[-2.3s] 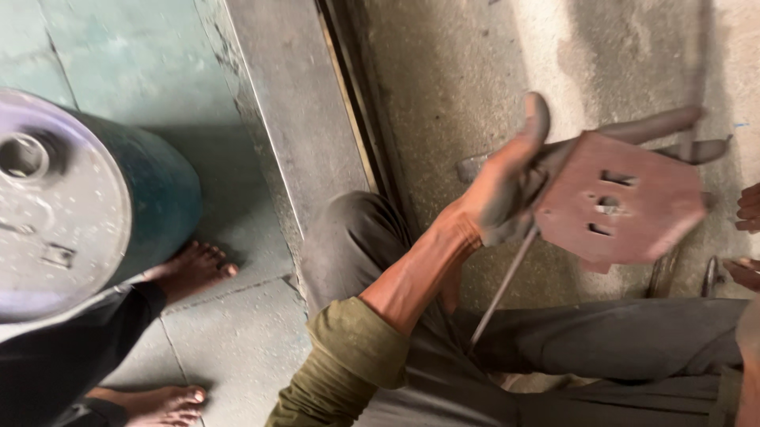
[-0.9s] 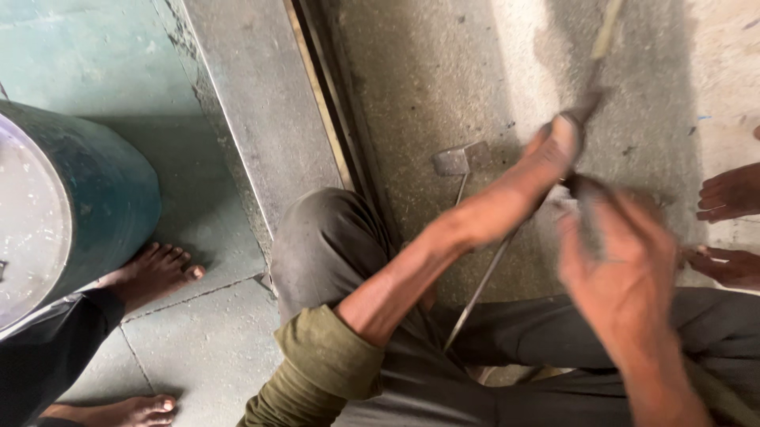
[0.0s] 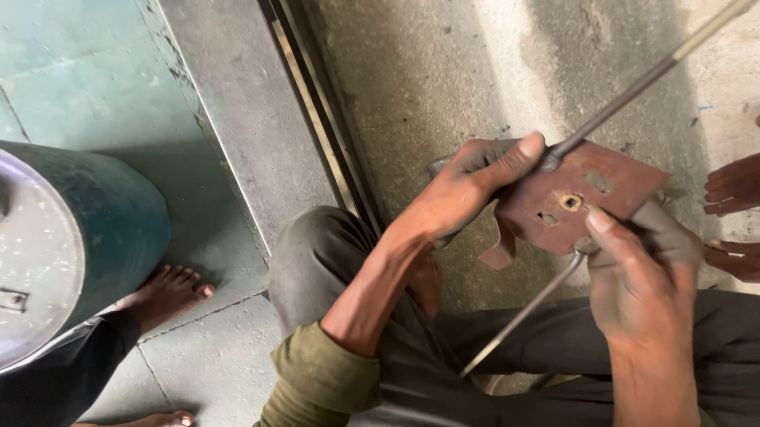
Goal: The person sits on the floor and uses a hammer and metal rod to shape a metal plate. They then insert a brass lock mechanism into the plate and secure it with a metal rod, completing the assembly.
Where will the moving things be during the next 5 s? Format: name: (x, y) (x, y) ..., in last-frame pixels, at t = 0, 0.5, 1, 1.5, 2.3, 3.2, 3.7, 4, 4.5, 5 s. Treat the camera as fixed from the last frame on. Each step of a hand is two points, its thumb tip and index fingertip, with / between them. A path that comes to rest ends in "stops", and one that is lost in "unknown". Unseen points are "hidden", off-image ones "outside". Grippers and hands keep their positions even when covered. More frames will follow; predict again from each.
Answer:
reddish metal lock plate with two rods: (578, 199) (572, 196) (570, 199) (573, 198) (567, 192) (568, 193) (568, 190) stops
small brass lock piece: (571, 203) (565, 200) (560, 203) (564, 203) (560, 198) (559, 197) (559, 195) stops
left hand: (535, 152)/(529, 165) (531, 176)/(538, 186) (524, 186)/(528, 183) (534, 172)/(526, 167) (533, 168)/(534, 166) (536, 170)/(530, 171) (537, 170)/(529, 171) (532, 168)/(520, 170) (536, 168)/(529, 176) (535, 167)/(531, 168)
right hand: (598, 225)/(591, 194) (603, 215)/(588, 198) (613, 210)/(593, 192) (623, 213)/(597, 183) (611, 208)/(593, 184) (605, 209)/(589, 186) (603, 208)/(594, 188) (603, 211)/(589, 193) (601, 209)/(594, 185) (593, 211)/(588, 190)

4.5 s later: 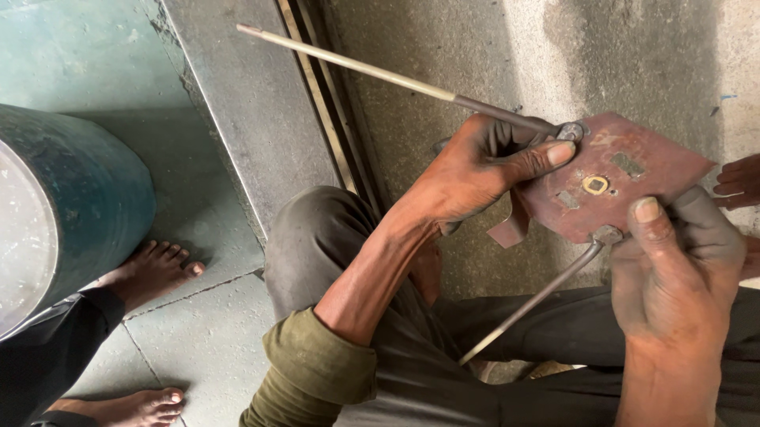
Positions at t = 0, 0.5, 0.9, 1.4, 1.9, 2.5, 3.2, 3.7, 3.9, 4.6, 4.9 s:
reddish metal lock plate with two rods: (607, 181) (608, 179) (609, 177) (607, 177) (607, 177) (610, 174) (607, 171) (603, 170) (602, 171) (620, 240) (565, 232)
small brass lock piece: (595, 185) (595, 182) (595, 182) (596, 181) (594, 183) (596, 180) (594, 177) (588, 175) (588, 176) (597, 228) (561, 197)
left hand: (579, 155)/(562, 163) (578, 154)/(565, 155) (578, 145)/(564, 157) (586, 148)/(567, 160) (586, 142)/(564, 173) (586, 144)/(558, 161) (583, 140)/(558, 164) (577, 137)/(554, 164) (578, 139)/(555, 165) (564, 199)/(567, 176) (568, 227)/(579, 216)
right hand: (646, 206)/(636, 179) (638, 209)/(632, 184) (648, 208)/(626, 204) (629, 205)/(621, 173) (635, 204)/(631, 169) (638, 209)/(633, 176) (635, 207)/(637, 186) (631, 208)/(630, 184) (635, 205)/(634, 180) (650, 238)/(619, 211) (593, 243)/(561, 235)

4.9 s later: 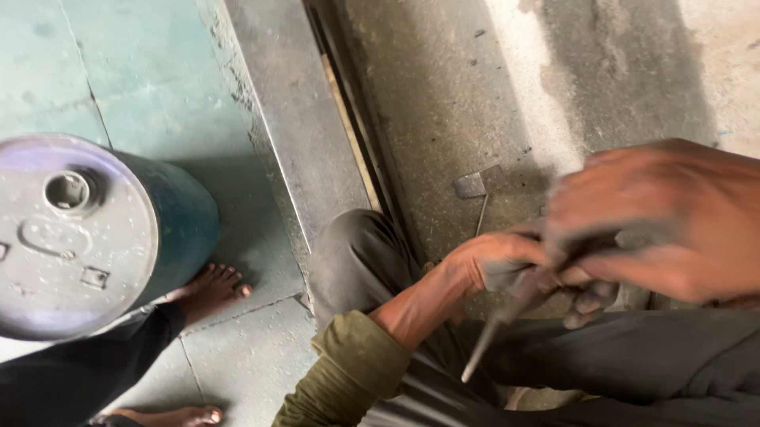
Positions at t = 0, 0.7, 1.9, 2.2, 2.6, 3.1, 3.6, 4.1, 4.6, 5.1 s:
reddish metal lock plate with two rods: (564, 267) (496, 184) (480, 165) (479, 166) (481, 171) (491, 176) (489, 177) (451, 174) (462, 147) (415, 143)
small brass lock piece: (560, 236) (496, 185) (480, 167) (480, 168) (483, 174) (492, 179) (490, 180) (452, 176) (461, 151) (412, 147)
left hand: (568, 263)/(585, 254) (493, 175)/(487, 185) (470, 161)/(474, 163) (478, 164)/(475, 160) (478, 173)/(480, 178) (488, 181)/(490, 186) (485, 177)/(488, 192) (444, 179)/(438, 198) (459, 155)/(457, 158) (417, 149)/(418, 158)
right hand: (581, 275)/(554, 268) (519, 191)/(512, 154) (504, 188)/(493, 167) (505, 188)/(494, 167) (509, 194)/(497, 171) (521, 201)/(497, 172) (514, 198)/(493, 172) (603, 283)/(614, 274) outside (667, 379)/(665, 366)

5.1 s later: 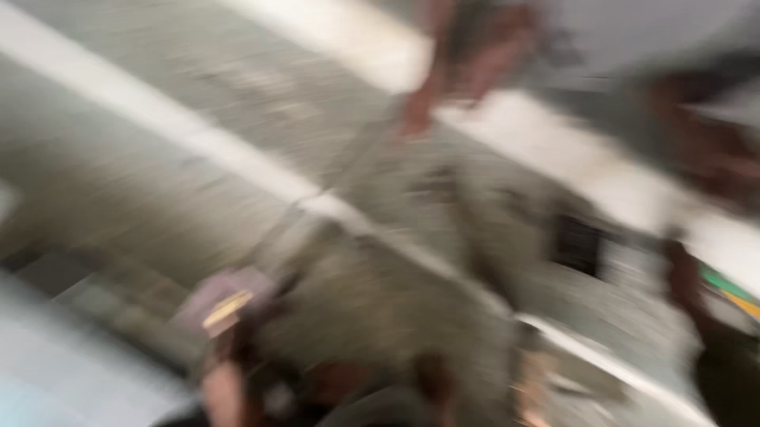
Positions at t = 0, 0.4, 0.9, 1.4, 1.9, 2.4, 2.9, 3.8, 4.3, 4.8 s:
reddish metal lock plate with two rods: (226, 304) (295, 281) (293, 279) (296, 282) (302, 280) (317, 266) (301, 277) (306, 289) (298, 300) (296, 302)
small brass lock piece: (227, 310) (294, 280) (291, 278) (295, 282) (301, 281) (315, 268) (300, 278) (306, 290) (299, 300) (296, 301)
pointed steel punch: hidden hidden hidden (261, 304) (189, 367) (241, 354) (221, 347) (462, 212) (483, 216) (483, 216)
left hand: (230, 310)/(246, 305) (286, 291)/(304, 292) (284, 293)/(303, 293) (289, 296)/(311, 293) (294, 295)/(315, 286) (301, 287)/(309, 287) (294, 294)/(316, 288) (300, 308)/(312, 313) (292, 311)/(300, 310) (290, 315)/(304, 319)
right hand: (611, 234)/(601, 223) (396, 281)/(387, 276) (348, 300)/(341, 295) (358, 237)/(358, 230) (296, 281)/(300, 264) (328, 286)/(320, 283) (313, 277)/(306, 273) (471, 211)/(479, 192) (654, 221)/(647, 209) (631, 230)/(637, 221)

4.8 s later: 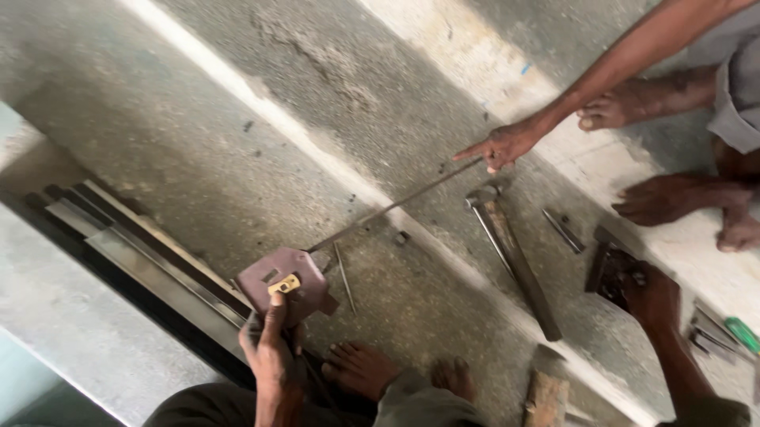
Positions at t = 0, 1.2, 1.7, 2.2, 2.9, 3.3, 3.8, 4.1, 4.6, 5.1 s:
reddish metal lock plate with two rods: (284, 287) (287, 284) (301, 278) (298, 283) (301, 282) (296, 284) (300, 283) (298, 283) (309, 273) (304, 279)
small brass lock piece: (284, 286) (295, 281) (300, 280) (298, 285) (301, 283) (299, 284) (301, 282) (303, 281) (309, 274) (304, 280)
left hand: (275, 299)/(289, 305) (281, 296)/(297, 286) (283, 298)/(301, 287) (287, 297)/(304, 290) (290, 294)/(308, 295) (291, 294)/(307, 297) (289, 294)/(306, 287) (289, 295)/(307, 287) (290, 291)/(310, 283) (275, 289)/(291, 276)
right hand: (620, 274)/(627, 266) (320, 271)/(306, 248) (309, 273)/(311, 223) (314, 285)/(299, 236) (312, 275)/(297, 240) (321, 282)/(308, 271) (322, 260)/(320, 254) (332, 272)/(322, 262) (329, 265)/(319, 239) (324, 274)/(316, 246)

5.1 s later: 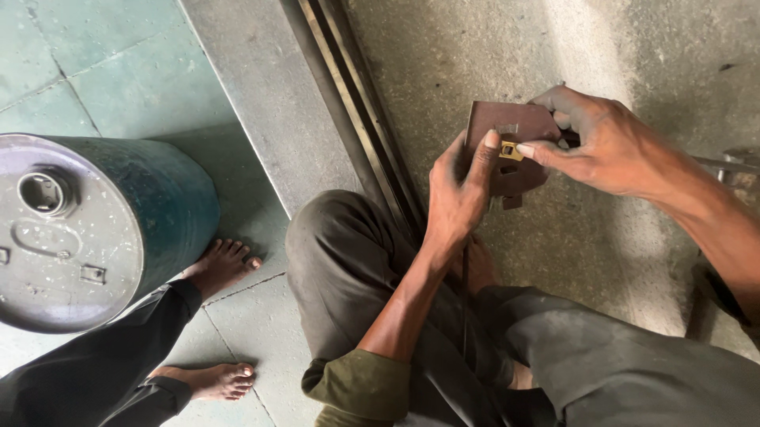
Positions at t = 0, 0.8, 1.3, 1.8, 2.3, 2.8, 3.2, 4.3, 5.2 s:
reddish metal lock plate with two rods: (509, 148) (495, 149) (500, 150) (508, 158) (507, 160) (506, 153) (502, 155) (507, 157) (491, 149)
small brass lock piece: (508, 149) (498, 152) (501, 153) (506, 163) (510, 160) (506, 154) (500, 158) (506, 159) (492, 151)
thin pointed steel punch: (489, 206) (489, 206) (489, 206) (516, 197) (557, 184) (623, 164) (578, 187) (590, 182) (534, 114)
left hand: (494, 140)/(495, 136) (488, 140)/(491, 147) (476, 135)/(487, 136) (492, 143)/(495, 144) (516, 150)/(505, 138) (499, 144)/(494, 143) (498, 146)/(494, 143) (492, 149)/(490, 146) (488, 154)/(481, 149)
right hand: (533, 156)/(534, 121) (519, 161)/(526, 150) (556, 192)/(559, 189) (506, 188)/(519, 183) (507, 220)/(524, 194) (587, 160)/(599, 165) (561, 177)/(563, 174) (534, 173)/(540, 157) (528, 180)/(538, 171)

